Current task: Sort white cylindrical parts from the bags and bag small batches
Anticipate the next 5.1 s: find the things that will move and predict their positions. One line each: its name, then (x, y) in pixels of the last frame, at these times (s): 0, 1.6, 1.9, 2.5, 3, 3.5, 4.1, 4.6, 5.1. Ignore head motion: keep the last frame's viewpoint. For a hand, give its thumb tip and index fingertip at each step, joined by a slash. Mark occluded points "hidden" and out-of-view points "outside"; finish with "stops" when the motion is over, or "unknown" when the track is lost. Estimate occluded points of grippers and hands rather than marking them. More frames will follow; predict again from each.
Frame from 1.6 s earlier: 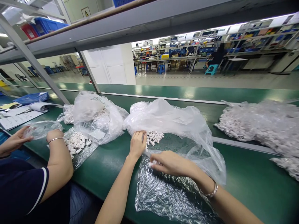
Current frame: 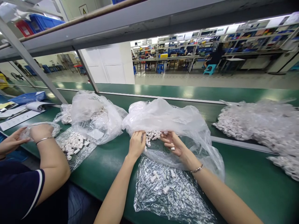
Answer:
large translucent plastic bag of white parts: (171, 127) (171, 127) (172, 127) (171, 127) (172, 126) (163, 118) (170, 122) stops
handful of white cylindrical parts: (170, 145) (157, 141) (161, 140) (159, 138) (154, 139) (154, 167) hidden hidden hidden
right hand: (163, 131)/(161, 137) (153, 140)/(155, 138) (157, 131)/(154, 136) (157, 130)/(152, 135) (149, 140)/(152, 140) (152, 164)/(153, 165) (150, 148)/(152, 151) (146, 146)/(148, 146) (154, 132)/(156, 134)

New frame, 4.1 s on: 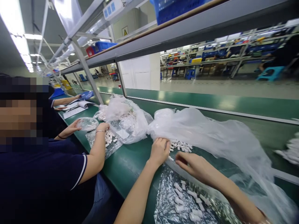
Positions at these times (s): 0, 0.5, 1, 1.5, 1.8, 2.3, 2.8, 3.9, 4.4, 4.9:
handful of white cylindrical parts: hidden hidden (189, 147) (188, 151) (195, 152) (192, 155) (202, 154) (189, 195) hidden hidden
left hand: (168, 143)/(170, 144) (167, 142)/(168, 145) (168, 142)/(168, 145) (168, 143)/(168, 146) (167, 143)/(168, 146) (168, 143)/(168, 145) (168, 144)/(169, 146) (168, 144)/(169, 146) (169, 144)/(169, 146) (173, 151)/(168, 143)
right hand: (177, 161)/(179, 165) (171, 158)/(173, 158) (181, 145)/(183, 148) (182, 151)/(185, 152) (194, 145)/(194, 149) (188, 148)/(189, 154) (198, 144)/(191, 152) (182, 159)/(181, 159) (179, 144)/(176, 146) (183, 141)/(176, 145)

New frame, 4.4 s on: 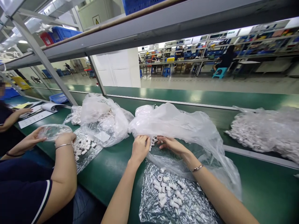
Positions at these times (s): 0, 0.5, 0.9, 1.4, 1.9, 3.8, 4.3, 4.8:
large translucent plastic bag of white parts: (180, 131) (179, 131) (179, 132) (178, 131) (178, 132) (161, 122) (162, 122) (169, 124)
handful of white cylindrical parts: (160, 142) (164, 143) (156, 147) (156, 147) (156, 147) hidden hidden hidden
left hand: (149, 139)/(150, 141) (153, 145)/(149, 138) (147, 146)/(145, 139) (145, 143)/(144, 139) (145, 143)/(144, 139) (146, 141)/(146, 138) stops
right hand: (159, 138)/(156, 140) (162, 135)/(157, 139) (152, 146)/(153, 146) (153, 142)/(155, 148) (152, 146)/(153, 148) unknown

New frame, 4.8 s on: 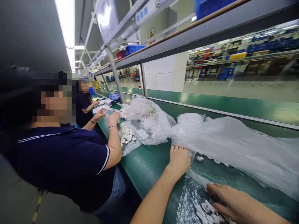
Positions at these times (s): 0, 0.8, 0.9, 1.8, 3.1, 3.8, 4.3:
large translucent plastic bag of white parts: (234, 146) (260, 163) (260, 162) (257, 162) (228, 140) (229, 143) (264, 165)
left hand: (192, 156)/(189, 151) (196, 153)/(195, 149) (196, 152)/(195, 148) (197, 153)/(197, 149) (197, 150)/(195, 146) (195, 150)/(193, 146) (197, 154)/(196, 150)
right hand: (215, 201)/(211, 199) (210, 160)/(207, 163) (218, 157)/(211, 161) (221, 166)/(226, 169) (195, 186)/(193, 185) (196, 177)/(195, 168) unknown

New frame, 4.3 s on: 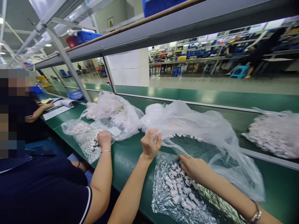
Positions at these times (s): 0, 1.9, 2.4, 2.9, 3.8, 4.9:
large translucent plastic bag of white parts: (194, 129) (172, 120) (197, 132) stops

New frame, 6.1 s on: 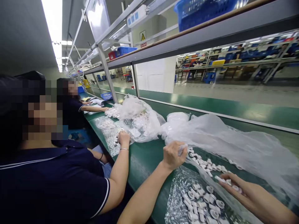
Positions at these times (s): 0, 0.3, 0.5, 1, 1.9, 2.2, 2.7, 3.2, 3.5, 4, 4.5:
large translucent plastic bag of white parts: (223, 148) (227, 156) (229, 156) (228, 154) (228, 153) stops
handful of white cylindrical parts: (236, 214) outside outside outside stops
handful of white cylindrical parts: hidden hidden hidden (237, 183) (248, 183) (247, 181) (262, 191) (243, 175) (234, 173) (236, 194) (227, 202)

